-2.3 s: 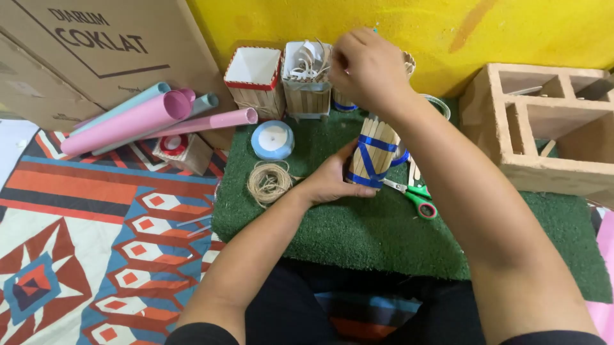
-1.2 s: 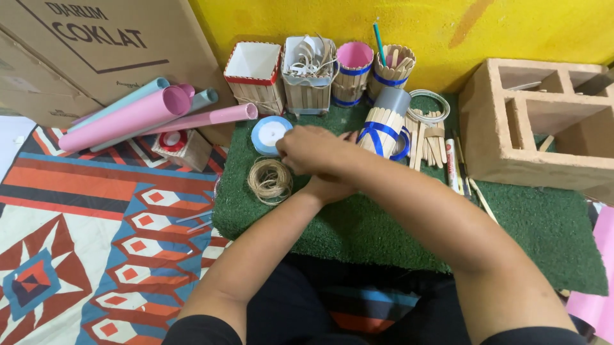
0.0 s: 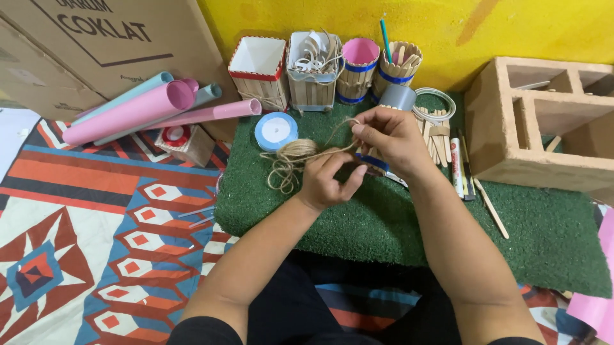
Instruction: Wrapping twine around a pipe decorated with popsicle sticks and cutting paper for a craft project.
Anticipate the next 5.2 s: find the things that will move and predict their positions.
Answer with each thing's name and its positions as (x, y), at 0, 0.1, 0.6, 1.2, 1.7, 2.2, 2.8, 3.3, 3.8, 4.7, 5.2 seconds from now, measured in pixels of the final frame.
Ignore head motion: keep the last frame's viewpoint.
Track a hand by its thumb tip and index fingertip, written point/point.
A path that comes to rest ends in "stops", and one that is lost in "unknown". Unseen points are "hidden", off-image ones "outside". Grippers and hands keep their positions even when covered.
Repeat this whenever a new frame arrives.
pipe covered with popsicle sticks and blue ribbon: (392, 107) (392, 107) (392, 107) (392, 107) (392, 107) (392, 107) (392, 107) (392, 107) (392, 107) (370, 123) (367, 123)
coil of jute twine: (292, 158) (289, 161) (304, 168) (285, 139) (285, 115) (248, 91) (237, 113) (297, 173) (305, 174) stops
left hand: (365, 167)/(359, 163) (364, 168)/(355, 165) (319, 184)/(307, 142) (276, 128)/(283, 143) (243, 105)/(270, 125) (194, 87)/(231, 99) (208, 95)/(229, 113) (310, 155)/(280, 153) (384, 121)/(386, 122) (368, 131)/(359, 121) (357, 115)/(342, 107)
right hand: (356, 129)/(356, 127) (352, 133)/(352, 129) (337, 148)/(339, 141) (349, 130)/(346, 134) (332, 159)/(323, 155) (309, 186)/(306, 178) (389, 119)/(375, 132) (426, 111)/(418, 119) (405, 124)/(405, 130) (402, 107)/(397, 118) (401, 103)/(396, 115)

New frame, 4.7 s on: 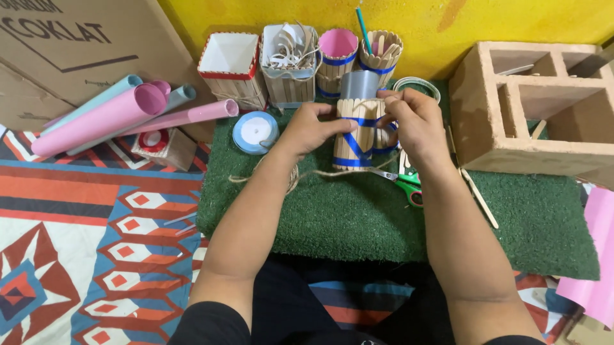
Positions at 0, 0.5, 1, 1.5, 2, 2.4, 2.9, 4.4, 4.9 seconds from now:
coil of jute twine: (291, 178) (290, 175) (288, 179) (290, 178) (266, 167) stops
left hand: (356, 126)/(347, 115) (344, 110)/(328, 101) (358, 136)/(362, 135) (348, 111)/(348, 104) (350, 105)/(352, 104) (358, 116)/(359, 115) (355, 109)/(358, 110) stops
right hand: (390, 100)/(385, 112) (389, 96)/(384, 109) (386, 122)/(384, 131) (372, 117)/(369, 113) (358, 121)/(357, 117) (370, 113)/(365, 108) (370, 114)/(364, 113) (367, 114)/(361, 110) (365, 115)/(359, 111)

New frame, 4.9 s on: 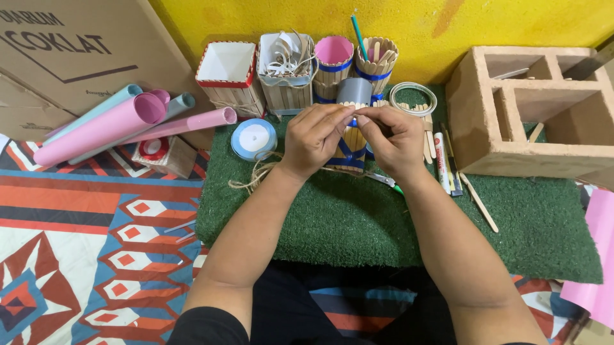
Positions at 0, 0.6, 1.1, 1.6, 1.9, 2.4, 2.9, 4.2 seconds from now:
coil of jute twine: (263, 172) (262, 171) (264, 171) (262, 173) (262, 173) (287, 186) (286, 186) (261, 172)
left hand: (351, 115)/(354, 109) (345, 117)/(347, 115) (345, 111)/(350, 105) (342, 109)/(347, 99) (347, 112)/(346, 98) (348, 125)/(348, 109) (348, 132)/(349, 100) (353, 120)/(357, 119)

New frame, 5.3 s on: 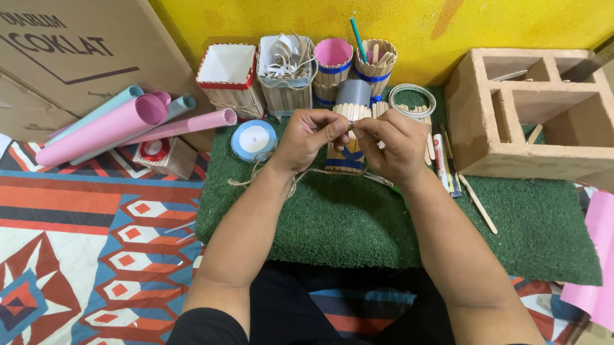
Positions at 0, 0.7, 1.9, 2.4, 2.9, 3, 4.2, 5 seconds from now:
coil of jute twine: (290, 186) (291, 185) (288, 186) (288, 186) (261, 173) (260, 172) (290, 188) (288, 188)
left hand: (345, 122)/(348, 129) (348, 124)/(351, 128) (345, 130)/(346, 133) (348, 134)/(345, 141) (350, 123)/(351, 125) (349, 123)/(350, 125) (349, 130)/(350, 133) (348, 135)/(347, 142)
right hand: (360, 123)/(356, 124) (360, 120)/(357, 122) (355, 125)/(352, 126) (354, 128)/(352, 129) (358, 120)/(355, 117) (357, 121)/(353, 119) (354, 125)/(353, 124) (352, 133)/(351, 131)

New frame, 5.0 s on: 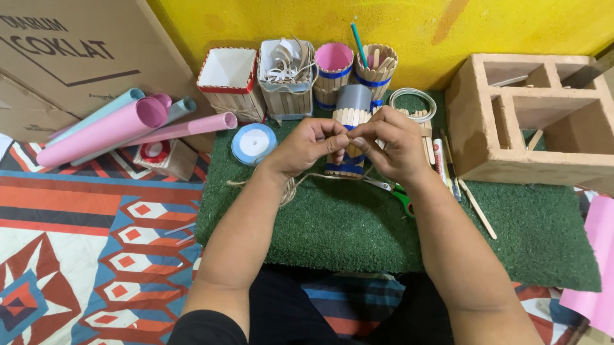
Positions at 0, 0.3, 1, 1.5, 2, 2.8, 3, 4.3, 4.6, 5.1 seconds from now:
left hand: (347, 138)/(347, 145) (346, 131)/(350, 135) (348, 135)/(350, 143) (349, 130)/(350, 134) (348, 138)/(348, 139) (349, 130)/(353, 133) (350, 140)/(352, 141) (346, 128)/(345, 127) (346, 142)/(344, 141) (347, 139)/(347, 142)

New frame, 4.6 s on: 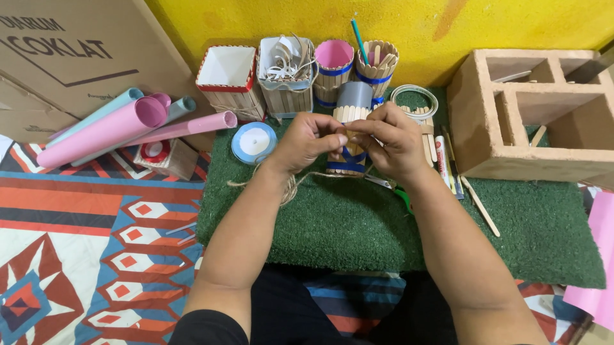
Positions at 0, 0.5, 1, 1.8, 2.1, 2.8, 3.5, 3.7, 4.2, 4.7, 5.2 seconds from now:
left hand: (346, 141)/(345, 139) (347, 137)/(348, 141) (349, 135)/(350, 136) (348, 130)/(352, 132) (347, 133)/(349, 135) (350, 130)/(353, 131) (347, 152)/(347, 151) (349, 147)/(347, 152) (348, 132)/(351, 134) (349, 138)/(353, 142) (350, 130)/(354, 129)
right hand: (352, 130)/(350, 127) (352, 135)/(349, 132) (355, 131)/(352, 129) (356, 126)/(354, 126) (353, 130)/(350, 127) (354, 127)/(354, 125) (353, 141)/(349, 141) (353, 141)/(350, 141) (357, 126)/(354, 125) (355, 133)/(352, 132) (357, 127)/(356, 124)

